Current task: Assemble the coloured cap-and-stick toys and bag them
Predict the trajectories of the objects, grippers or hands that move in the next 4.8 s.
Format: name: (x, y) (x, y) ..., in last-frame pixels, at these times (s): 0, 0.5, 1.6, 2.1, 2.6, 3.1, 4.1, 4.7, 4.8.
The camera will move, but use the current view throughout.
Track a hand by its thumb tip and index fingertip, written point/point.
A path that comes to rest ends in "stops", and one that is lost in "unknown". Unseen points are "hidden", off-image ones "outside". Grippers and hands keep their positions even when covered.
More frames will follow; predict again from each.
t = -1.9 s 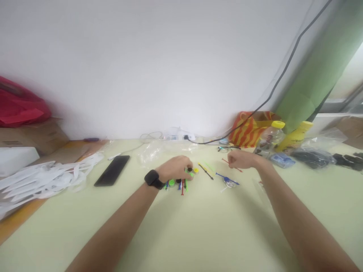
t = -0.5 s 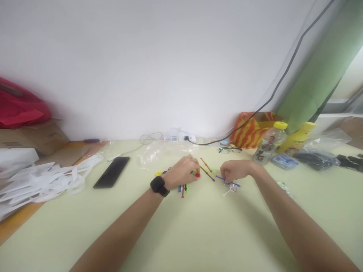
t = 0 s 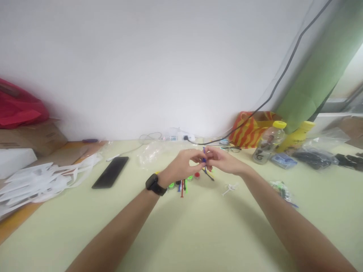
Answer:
blue plastic stick: (204, 159) (204, 164) (201, 181) stops
blue round cap: (204, 160) hidden (190, 182) stops
white plastic stick: (229, 190) (229, 190) (212, 156) (204, 156) (208, 162) (207, 163) hidden hidden hidden
white round cap: (231, 187) (231, 187) (210, 162) (202, 164) (200, 165) (198, 182) stops
left hand: (206, 165)/(210, 162) (200, 173)/(200, 172) (207, 169)/(208, 162) (204, 166)/(203, 164) (205, 170)/(201, 170) (202, 189)/(202, 188) (199, 153)/(202, 146) (203, 158)/(205, 147) (205, 160)/(205, 145)
right hand: (207, 165)/(206, 160) (203, 166)/(202, 165) (209, 165)/(212, 161) (203, 163)/(202, 159) (203, 163)/(199, 161) (207, 164)/(204, 160) (202, 166)/(194, 163) (197, 171)/(188, 172) (196, 174)/(189, 176)

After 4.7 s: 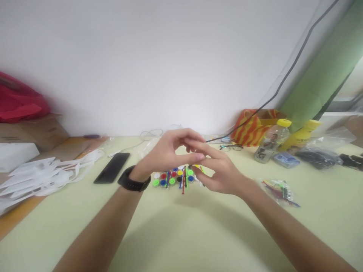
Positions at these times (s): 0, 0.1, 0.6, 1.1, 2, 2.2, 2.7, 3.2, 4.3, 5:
small clear plastic bag: (280, 192) (280, 192) (280, 192) (280, 192) (282, 196) (268, 191) (228, 170) (232, 155) (229, 149) hidden
left hand: (205, 155)/(207, 144) (207, 157)/(208, 142) (216, 155)/(202, 145) (212, 153)/(204, 151) (196, 147)/(199, 150) (200, 152)/(202, 155) (197, 153)/(198, 156) (195, 152)/(197, 156) (195, 159)/(195, 162) (196, 161)/(196, 163)
right hand: (198, 168)/(189, 169) (197, 171)/(190, 173) (197, 186)/(193, 190) (218, 169)/(211, 176) (254, 173)/(253, 168) (247, 177)/(245, 172) (233, 171)/(248, 178) (238, 159)/(247, 160) (241, 138)/(240, 140) (223, 159)/(226, 159)

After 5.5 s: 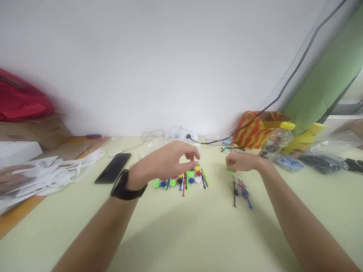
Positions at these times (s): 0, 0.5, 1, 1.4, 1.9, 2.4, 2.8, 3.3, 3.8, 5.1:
green plastic stick: (231, 173) (219, 157) (224, 163) stops
green round cap: (230, 171) (216, 158) (214, 169) (208, 170) hidden hidden hidden (209, 169) stops
yellow plastic stick: (232, 173) (232, 173) (232, 173) (232, 173) (229, 167) (227, 161) (247, 157) hidden hidden hidden
yellow round cap: hidden hidden hidden hidden hidden (229, 162) (226, 165) (221, 168) stops
white plastic stick: (238, 178) (238, 178) (238, 178) (238, 178) (238, 178) (238, 178) (238, 178) (238, 178) (238, 178) (229, 158)
white round cap: hidden hidden hidden (241, 170) (241, 170) (241, 170) (241, 170) (241, 170) (241, 170) (229, 157)
left hand: (200, 163)/(199, 164) (220, 163)/(225, 159) (216, 174)/(215, 170) (208, 175)/(210, 170) (216, 169)/(216, 164) (229, 167)/(231, 164) (227, 174)/(224, 175) (210, 165)/(208, 166) (206, 169)/(209, 168) (212, 161)/(212, 157)
right hand: (230, 170)/(234, 170) (218, 159)/(218, 158) (223, 164)/(220, 161) (242, 169)/(239, 169) (247, 168)/(248, 170) (228, 167)/(227, 165) (247, 161)/(245, 162) (222, 168)/(223, 171) (206, 182)/(209, 183) (237, 163)/(234, 156)

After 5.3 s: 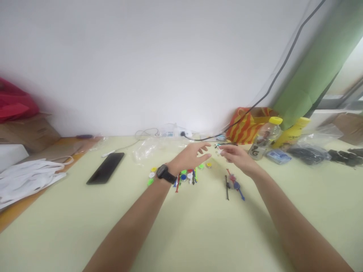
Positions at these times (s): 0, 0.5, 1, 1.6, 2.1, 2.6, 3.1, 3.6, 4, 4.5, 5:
white plastic stick: (218, 152) (215, 163) (216, 164) (216, 163) (216, 163) hidden hidden hidden hidden hidden hidden
white round cap: (218, 152) (213, 160) (209, 179) (205, 173) (202, 169) hidden hidden hidden hidden hidden hidden
red plastic stick: (231, 176) (231, 176) (231, 176) (229, 170) (222, 163) (215, 155) (214, 156) (222, 152) (218, 158) (220, 159) (220, 159)
red round cap: (232, 177) hidden hidden (230, 172) (223, 165) (214, 158) (214, 158) (211, 164) (210, 174) (207, 168) (207, 168)
blue plastic stick: (239, 190) (239, 190) (239, 190) (239, 190) (239, 190) (239, 190) (239, 190) (239, 190) (239, 190) (239, 190) (235, 167)
left hand: (212, 156)/(212, 147) (213, 164)/(214, 161) (208, 183)/(210, 182) (204, 174)/(205, 169) (210, 174)/(212, 167) (218, 165)/(221, 156) (215, 159)/(217, 156) (214, 169)/(213, 168) (212, 180)/(212, 179) (209, 170)/(211, 162) (211, 162)/(212, 157)
right hand: (220, 153)/(218, 150) (212, 161)/(213, 161) (222, 163)/(222, 164) (230, 172)/(236, 175) unknown

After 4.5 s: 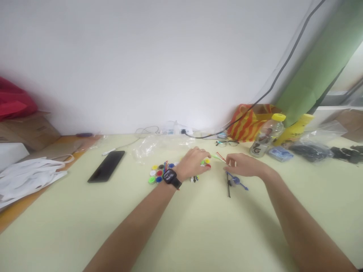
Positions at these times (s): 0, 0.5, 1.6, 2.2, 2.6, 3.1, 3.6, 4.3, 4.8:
blue plastic stick: (239, 182) (237, 164) (216, 164) (219, 160) stops
blue round cap: (236, 180) hidden (214, 159) (211, 177) (203, 174) stops
black plastic stick: (229, 185) (229, 185) (229, 185) (229, 185) (230, 180) (220, 157) (215, 156) (221, 165) (219, 166)
black round cap: (230, 183) (230, 183) (230, 183) (230, 183) (230, 180) (219, 157) (212, 153) (216, 160) (216, 159)
left hand: (210, 167)/(212, 160) (213, 160)/(214, 155) (212, 164)/(216, 163) (211, 183)/(213, 182) (206, 181)/(211, 174) (215, 162)/(214, 158) (217, 156)/(213, 160) (217, 166)/(216, 165) (216, 165)/(219, 163)
right hand: (226, 169)/(229, 167) (232, 167)/(238, 165) (214, 161)/(211, 157) (222, 168)/(228, 167) (229, 179)/(224, 177) (218, 155)/(218, 155) (213, 152)/(212, 152) (216, 163)/(214, 162) (216, 163)/(213, 161)

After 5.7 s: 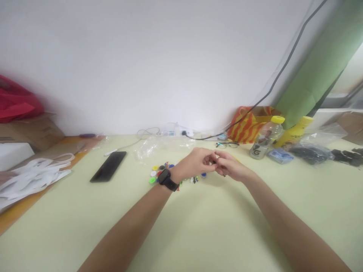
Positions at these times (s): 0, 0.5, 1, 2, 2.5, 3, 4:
red plastic stick: (221, 158) (221, 158) (221, 158) (221, 158) (220, 158) (219, 163) (215, 177)
blue plastic stick: (219, 161) (219, 161) (219, 161) (219, 161) (219, 161) (216, 161) (213, 175)
black plastic stick: (215, 164) (216, 158) (213, 162) (215, 169) (215, 169) (214, 171) (212, 176)
black round cap: hidden hidden (216, 182) (209, 174) stops
left hand: (215, 167)/(218, 166) (213, 166)/(214, 165) (222, 191)/(221, 191) (214, 180)/(215, 179) (212, 177)/(212, 174) (210, 175)/(212, 175) (196, 159)/(196, 163)
right hand: (215, 165)/(213, 161) (217, 165)/(214, 160) (219, 162)/(216, 161) (227, 153)/(227, 150) (220, 156)/(219, 155) (215, 165)/(212, 160) (214, 165)/(212, 167)

